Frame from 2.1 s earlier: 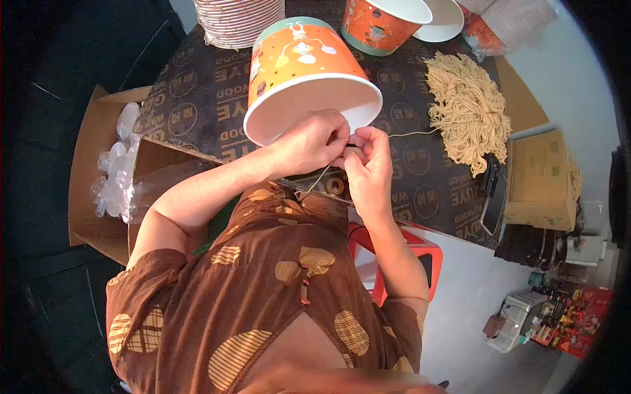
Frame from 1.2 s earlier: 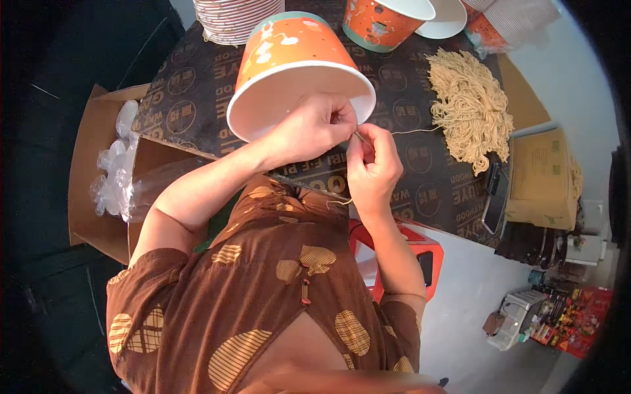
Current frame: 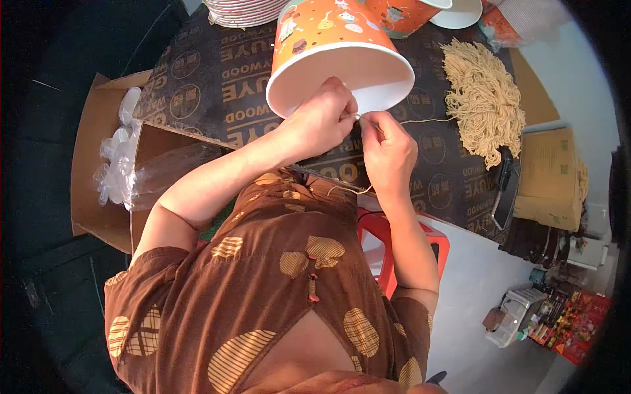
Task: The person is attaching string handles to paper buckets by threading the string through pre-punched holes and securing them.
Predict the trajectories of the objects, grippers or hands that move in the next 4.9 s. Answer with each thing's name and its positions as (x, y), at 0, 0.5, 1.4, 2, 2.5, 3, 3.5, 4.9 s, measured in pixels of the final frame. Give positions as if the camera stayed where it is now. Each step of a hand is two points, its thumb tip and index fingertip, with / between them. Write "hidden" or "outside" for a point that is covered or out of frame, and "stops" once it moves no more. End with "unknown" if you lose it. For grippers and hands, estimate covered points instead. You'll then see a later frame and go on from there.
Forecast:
orange Halloween paper bucket: (337, 53) (339, 53) (338, 54) (335, 53) (341, 50) (347, 50) (344, 55) (274, 4)
beige string: (367, 190) (366, 191) (365, 192) (368, 189) (368, 188) (367, 189) (353, 135) (341, 115)
left hand: (346, 112)/(349, 105) (345, 118)/(346, 114) (346, 116)/(343, 114) (342, 115)/(342, 114) (343, 122)/(344, 120) (340, 117)/(338, 120) (344, 109)/(333, 110) (279, 46)/(318, 55)
right hand: (366, 122)/(369, 119) (365, 119)/(370, 115) (359, 124)/(362, 121) (360, 124)/(360, 121) (358, 123)/(357, 124) (362, 127)/(365, 128) (361, 139)/(365, 140) (387, 175)/(382, 171)

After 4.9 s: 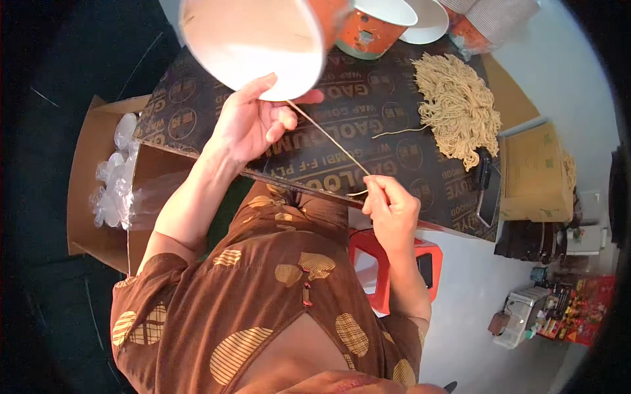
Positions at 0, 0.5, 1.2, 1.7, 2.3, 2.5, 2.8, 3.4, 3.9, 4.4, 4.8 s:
orange Halloween paper bucket: (262, 34) (306, 72) (310, 67) (325, 78) (318, 70) (313, 71) (308, 69) (316, 76) (318, 81) (316, 80) (326, 80)
beige string: (323, 131) (322, 155) (309, 145) (294, 148) (297, 143) (296, 140) (294, 137) (297, 144) (299, 148) (301, 144) (292, 146)
left hand: (267, 72)/(301, 79) (288, 116)/(313, 137) (312, 116)/(337, 125) (315, 128)/(344, 127) (316, 122)/(339, 125) (315, 116)/(343, 124) (311, 114)/(345, 124) (311, 125)/(342, 131) (313, 128)/(340, 140) (312, 127)/(318, 123) (267, 119)/(266, 111)
right hand: (370, 184)/(366, 181) (438, 152)/(436, 138) (390, 148)/(410, 117) (370, 137)/(386, 111) (362, 135)/(370, 121) (360, 137)/(362, 137) (364, 139)/(366, 139) (365, 132)/(370, 129) (365, 132)/(370, 129) (366, 127)/(365, 133) (369, 120)/(368, 133)

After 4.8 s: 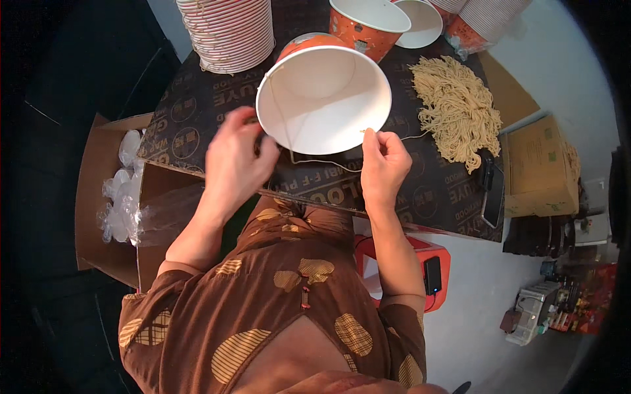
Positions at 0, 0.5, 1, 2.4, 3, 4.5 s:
orange Halloween paper bucket: (322, 93) (298, 99) (301, 93) (309, 88) (311, 87) (334, 89)
beige string: (294, 161) (330, 162) (330, 161) (325, 154) (328, 153) (295, 119)
left hand: (267, 136)/(265, 128) (329, 145)/(329, 132) (334, 138)/(329, 138) (328, 124)/(330, 124) (332, 128)/(325, 128) (350, 142)/(347, 144)
right hand: (368, 130)/(367, 143) (347, 139)/(350, 147) (345, 138)/(349, 145) (347, 133)/(346, 141) (347, 133)/(347, 141) (358, 148)/(356, 150)

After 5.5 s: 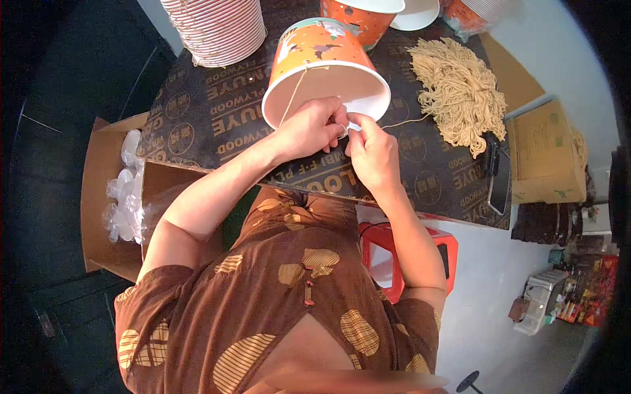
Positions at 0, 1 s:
right hand: (352, 132)/(350, 116) (347, 131)/(351, 132)

